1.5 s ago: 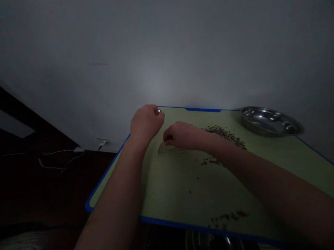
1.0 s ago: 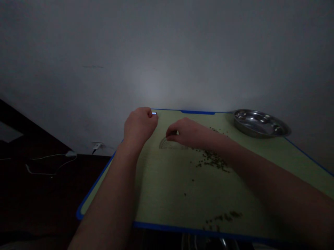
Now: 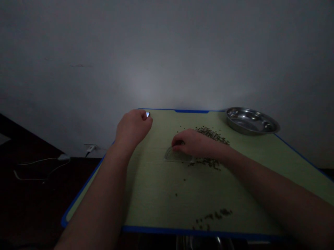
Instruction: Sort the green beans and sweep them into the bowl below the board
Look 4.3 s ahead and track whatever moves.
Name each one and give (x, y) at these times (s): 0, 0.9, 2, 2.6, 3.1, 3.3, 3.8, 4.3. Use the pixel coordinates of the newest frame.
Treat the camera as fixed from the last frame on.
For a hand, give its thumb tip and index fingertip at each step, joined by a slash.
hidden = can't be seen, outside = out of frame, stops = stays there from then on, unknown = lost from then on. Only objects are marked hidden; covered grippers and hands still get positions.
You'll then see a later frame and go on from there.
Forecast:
clear plastic protractor: (178, 155) (181, 186) (235, 183) (214, 172) (200, 163) (196, 160) (186, 153) (187, 154)
left hand: (148, 120)/(147, 125) (150, 120)/(148, 126) (152, 122)/(150, 128) stops
right hand: (175, 148)/(172, 149) (173, 179)/(169, 182) (229, 169)/(224, 168) (210, 160)/(205, 159) (199, 155)/(195, 153) (195, 152)/(191, 150) (184, 144)/(180, 142) (183, 145)/(180, 143)

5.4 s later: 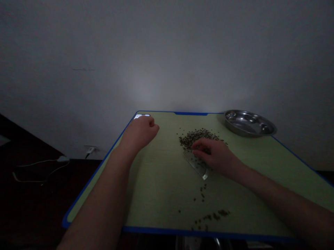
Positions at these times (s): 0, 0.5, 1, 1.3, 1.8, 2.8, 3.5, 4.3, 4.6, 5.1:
clear plastic protractor: (197, 163) (183, 157) (182, 147) (190, 188) (184, 185) (185, 181) (177, 169) (167, 156) (163, 148) (166, 152)
left hand: (154, 126)/(151, 132) (154, 126)/(151, 132) (154, 127)/(151, 132) (153, 127)/(152, 132) (154, 127)/(152, 132) (155, 128)/(153, 133) (155, 128)/(153, 133) (153, 127)/(152, 133) (147, 123)/(146, 129) (145, 122)/(145, 128)
right hand: (195, 151)/(192, 151) (187, 148)/(184, 150) (186, 144)/(184, 142) (206, 186)/(194, 190) (197, 194)/(188, 193) (201, 189)/(190, 189) (188, 175)/(181, 177) (175, 158)/(173, 162) (170, 145)/(169, 149) (169, 148)/(167, 153)

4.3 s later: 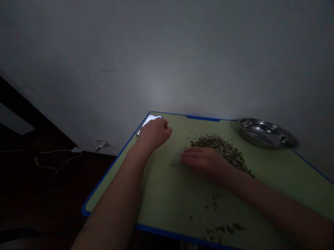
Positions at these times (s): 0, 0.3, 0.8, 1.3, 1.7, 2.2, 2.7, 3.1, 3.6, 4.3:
clear plastic protractor: (179, 158) (176, 150) (178, 154) (180, 144) (179, 139) (177, 144) (176, 145) (226, 158) (236, 171) (235, 170)
left hand: (167, 128)/(166, 134) (162, 123)/(160, 130) (160, 123)/(159, 128) (161, 124)/(159, 130) (160, 125)/(159, 130) (167, 117)/(165, 123) (168, 118)/(165, 124) (177, 135)/(170, 140) (182, 163)/(174, 169) (184, 165)/(176, 171)
right hand: (187, 161)/(184, 165) (184, 147)/(181, 151) (181, 150)/(178, 155) (187, 140)/(184, 145) (181, 134)/(174, 132) (177, 140)/(173, 140) (178, 143)/(175, 145) (217, 148)/(212, 149) (222, 161)/(218, 163) (223, 160)/(222, 163)

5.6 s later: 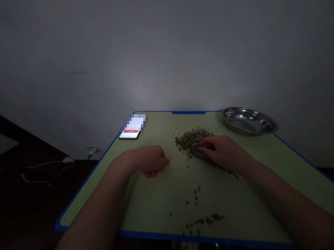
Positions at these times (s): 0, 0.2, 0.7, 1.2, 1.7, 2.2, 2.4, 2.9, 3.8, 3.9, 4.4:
clear plastic protractor: (210, 156) (205, 155) (196, 158) (197, 169) (203, 187) (208, 202) (211, 206) (214, 217) (217, 222) (217, 222) (220, 217)
pile of green beans mixed with white grains: (196, 142) (195, 141) (204, 150) stops
small cluster of green beans: (202, 222) (202, 222) (202, 222) (202, 222) (202, 222) (204, 219) (205, 221) (206, 231) (205, 234) (205, 234) (187, 228)
right hand: (201, 148)/(200, 151) (199, 148)/(196, 150) (193, 153)/(190, 155) (192, 162)/(189, 164) (195, 177)/(193, 180) (202, 190)/(200, 194) (203, 194)/(202, 198) (205, 204)/(204, 207) (207, 210)/(204, 211) (207, 210)/(206, 213) (209, 207)/(211, 212)

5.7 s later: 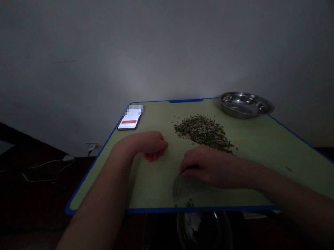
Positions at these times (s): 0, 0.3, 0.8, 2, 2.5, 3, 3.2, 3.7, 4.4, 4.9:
clear plastic protractor: (189, 186) (180, 191) (191, 195) (216, 195) (232, 187) (251, 136) (247, 133) (233, 123) (240, 136) (226, 137)
left hand: (163, 151)/(160, 157) (163, 151)/(159, 157) (163, 151)/(160, 157) (163, 150)/(160, 157) (163, 150)/(159, 156) (162, 141)/(158, 149) (154, 124)/(150, 133) (151, 130)/(147, 137) (157, 141)/(151, 148) (157, 143)/(153, 149)
right hand: (184, 175)/(180, 179) (176, 178)/(172, 187) (186, 179)/(182, 188) (207, 183)/(202, 189) (224, 175)/(219, 180) (251, 128)/(248, 132) (244, 126)/(245, 132) (232, 118)/(232, 122) (242, 132)/(241, 132) (222, 132)/(223, 135)

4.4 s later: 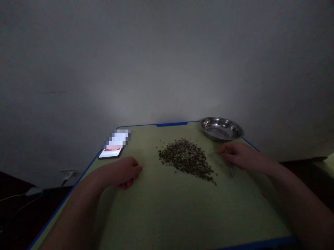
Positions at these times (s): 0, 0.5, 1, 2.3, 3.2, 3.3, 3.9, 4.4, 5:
clear plastic protractor: (222, 162) (209, 163) (204, 161) (198, 164) (203, 174) (206, 172) (215, 168) (232, 178) (223, 185)
left hand: (141, 172)/(135, 180) (141, 174)/(136, 181) (143, 173)/(136, 182) (145, 172)/(137, 182) (146, 172)/(137, 183) (146, 172)/(137, 183) (147, 172)/(137, 182) (148, 172)/(137, 182) (150, 171)/(137, 183)
right hand: (223, 157)/(222, 158) (205, 158)/(206, 161) (204, 151)/(204, 153) (198, 155)/(195, 157) (199, 164)/(197, 169) (200, 162)/(197, 166) (208, 157)/(208, 163) (221, 168)/(223, 173) (213, 174)/(214, 179)

